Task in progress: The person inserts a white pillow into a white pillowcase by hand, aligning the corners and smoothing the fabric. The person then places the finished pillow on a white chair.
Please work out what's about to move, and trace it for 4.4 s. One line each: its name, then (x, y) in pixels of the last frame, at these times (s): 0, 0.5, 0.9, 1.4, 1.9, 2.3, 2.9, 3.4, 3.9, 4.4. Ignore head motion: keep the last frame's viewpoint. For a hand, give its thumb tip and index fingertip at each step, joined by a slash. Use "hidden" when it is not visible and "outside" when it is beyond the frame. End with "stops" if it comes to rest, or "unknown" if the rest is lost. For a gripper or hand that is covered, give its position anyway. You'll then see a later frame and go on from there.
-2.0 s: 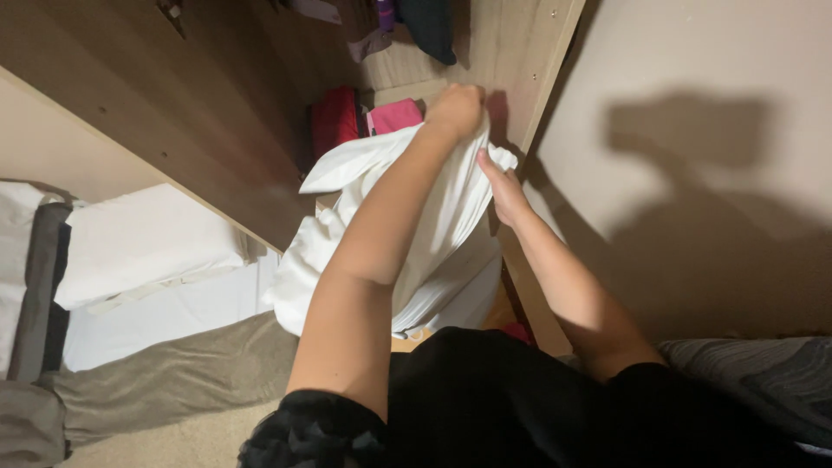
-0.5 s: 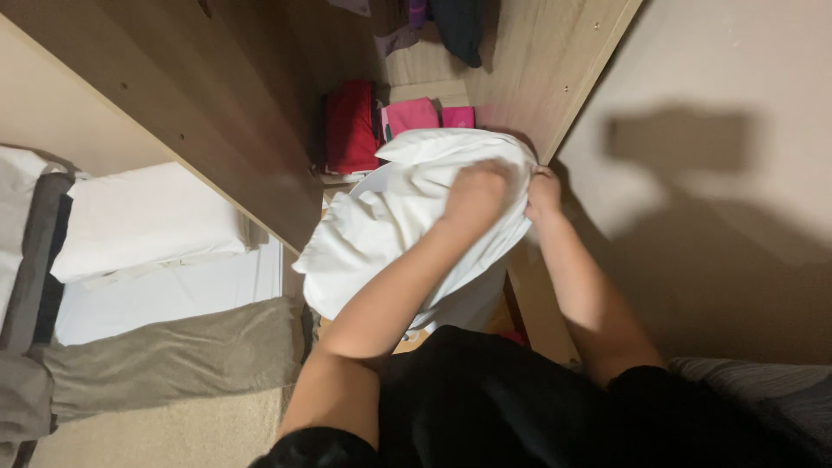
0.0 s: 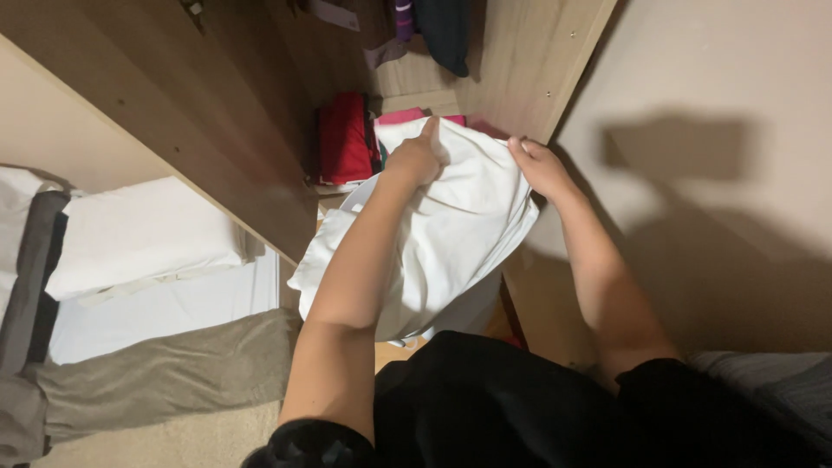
white pillowcase: (435, 227) (450, 218) (452, 207) (451, 209) (446, 210) (450, 214) (463, 217) (469, 217) (461, 217) (457, 215)
left hand: (440, 161)/(431, 122) (490, 105)/(499, 90) (455, 153)/(442, 157) (463, 157)/(460, 159) (459, 131)/(461, 129) (454, 168)/(450, 158) (461, 175)/(461, 163) (453, 175)/(450, 171) (463, 167)/(454, 164) (449, 152)/(446, 149)
right hand: (503, 135)/(507, 143) (535, 152)/(524, 155) (524, 170)/(537, 153) (490, 170)/(510, 177) (496, 173)/(492, 193) (528, 182)/(524, 178) (555, 187)/(519, 172) (497, 237)/(526, 190) (494, 233)/(493, 218) (501, 257)/(502, 255)

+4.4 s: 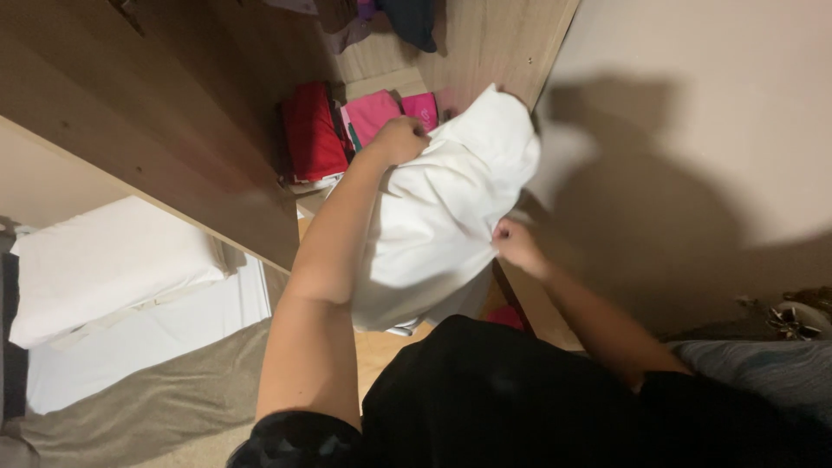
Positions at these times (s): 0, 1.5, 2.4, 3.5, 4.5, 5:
white pillowcase: (445, 205) (449, 220) (462, 226) (460, 217) (467, 223) (449, 224)
left hand: (429, 141)/(426, 139) (473, 130)/(463, 131) (493, 137)/(479, 138) (456, 168)/(440, 157) (417, 242)/(411, 235) (406, 237)/(398, 232)
right hand: (493, 241)/(494, 239) (515, 180)/(522, 180) (526, 179)/(525, 178) (512, 180)/(514, 189) (470, 199)/(467, 196) (461, 202)/(463, 209)

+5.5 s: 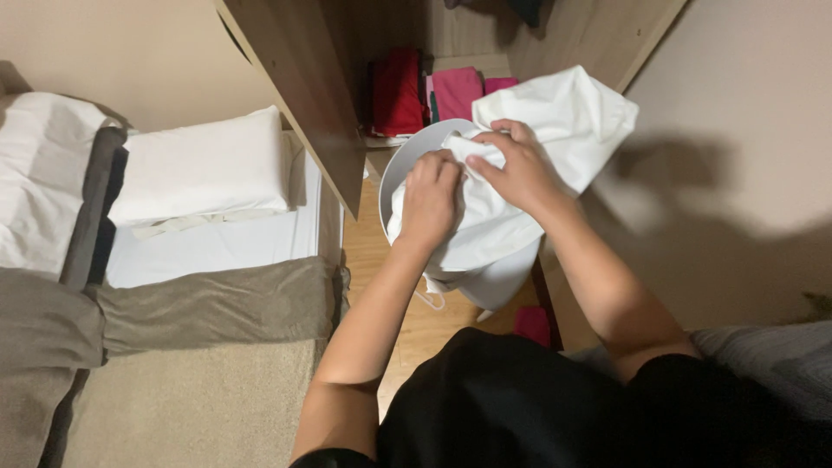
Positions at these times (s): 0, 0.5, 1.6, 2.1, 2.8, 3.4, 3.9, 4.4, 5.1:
white pillowcase: (507, 182) (498, 165) (496, 153) (507, 150) (486, 167) (489, 164) (485, 151) (495, 147) (490, 154)
white pillow: (449, 276) (438, 274) (425, 265) (442, 268) (435, 281) (424, 276) (424, 274) (438, 270) (438, 273)
left hand: (463, 177)/(456, 176) (383, 193)/(388, 208) (390, 218)/(388, 210) (424, 235)/(423, 233) (420, 265)/(416, 260) (417, 258)/(415, 254) (396, 191)/(407, 201) (432, 207)/(429, 213) (408, 209)/(403, 200)
right hand: (473, 162)/(477, 140) (462, 192)/(468, 196) (436, 257)/(442, 238) (458, 244)/(451, 237) (445, 263)/(443, 263) (443, 244)/(447, 242) (450, 219)/(456, 227) (470, 218)/(478, 223) (473, 229)/(473, 236)

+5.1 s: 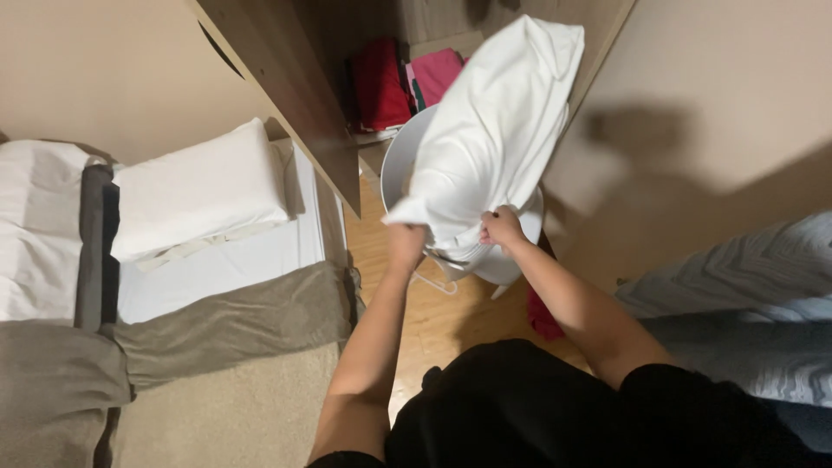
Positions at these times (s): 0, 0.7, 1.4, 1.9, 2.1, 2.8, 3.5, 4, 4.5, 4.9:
white pillowcase: (491, 137) (471, 128) (489, 145) (481, 143) (484, 140) (497, 144) (499, 137) (485, 141) (499, 133) (514, 161)
left hand: (419, 204)/(411, 195) (399, 176)/(403, 174) (416, 192)/(420, 195) (447, 187)/(436, 176) (448, 182)/(437, 175) (425, 237)/(423, 238) (509, 209)/(508, 189) (513, 195)/(510, 165) (527, 176)/(523, 152) (529, 147)/(503, 110)
right hand: (483, 214)/(484, 220) (465, 162)/(489, 136) (459, 145)/(478, 135) (487, 129)/(502, 132) (497, 169)/(498, 172) (492, 214)/(491, 214) (521, 194)/(508, 197) (527, 166)/(512, 171) (556, 138)/(534, 147) (554, 161)/(543, 169)

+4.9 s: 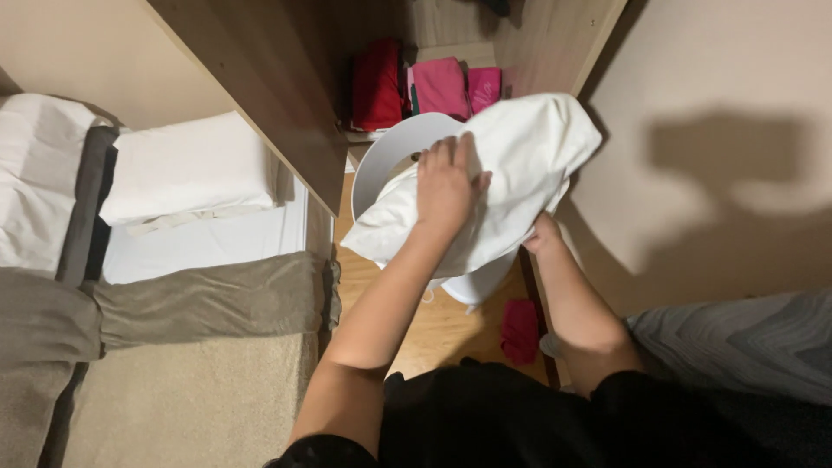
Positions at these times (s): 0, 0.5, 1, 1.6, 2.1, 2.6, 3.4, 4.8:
white pillowcase: (484, 185) (465, 175) (451, 201) (466, 204) (460, 202) (451, 202) (469, 172) (310, 183)
white pillow: hidden hidden hidden hidden (432, 291) (420, 298) (401, 277) (148, 302)
left hand: (488, 175)/(465, 135) (449, 171)/(449, 147) (432, 213)/(435, 203) (475, 219)/(457, 188) (434, 182)/(430, 171) (396, 191)/(394, 188) (379, 238)/(380, 238) (201, 239)/(193, 210)
right hand: (530, 189)/(521, 195) (511, 181)/(536, 182) (534, 149)/(553, 139) (557, 157)/(566, 152) (459, 186)/(466, 157) (483, 176)/(493, 179) (398, 200)/(389, 184) (371, 60)/(378, 41)

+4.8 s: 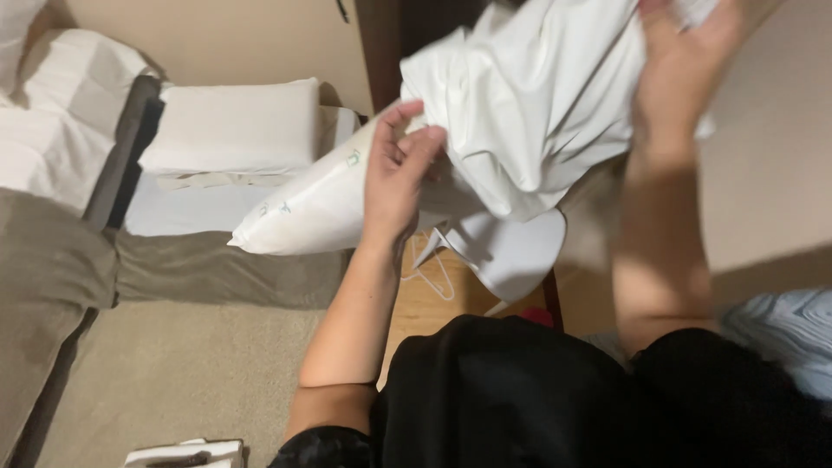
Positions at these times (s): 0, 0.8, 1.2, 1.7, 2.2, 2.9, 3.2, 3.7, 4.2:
white pillowcase: (546, 97) (535, 175) (533, 184) (525, 205) (521, 186) (485, 145) (472, 126) (498, 118) (479, 124)
white pillow: (345, 195) (393, 253) (398, 263) (415, 313) (404, 313) (409, 292) (425, 265) (431, 269) (440, 266)
left hand: (436, 133)/(419, 109) (410, 187)/(405, 186) (461, 164)/(456, 167) (445, 204)/(432, 225) (378, 225)/(373, 239) (480, 101)/(410, 46) (447, 63)/(376, 15) (402, 145)/(368, 109) (391, 157)/(359, 124)
right hand: outside (627, 94)/(638, 91) (618, 101)/(620, 96) (595, 90)/(603, 90) (646, 26)/(647, 22) unknown

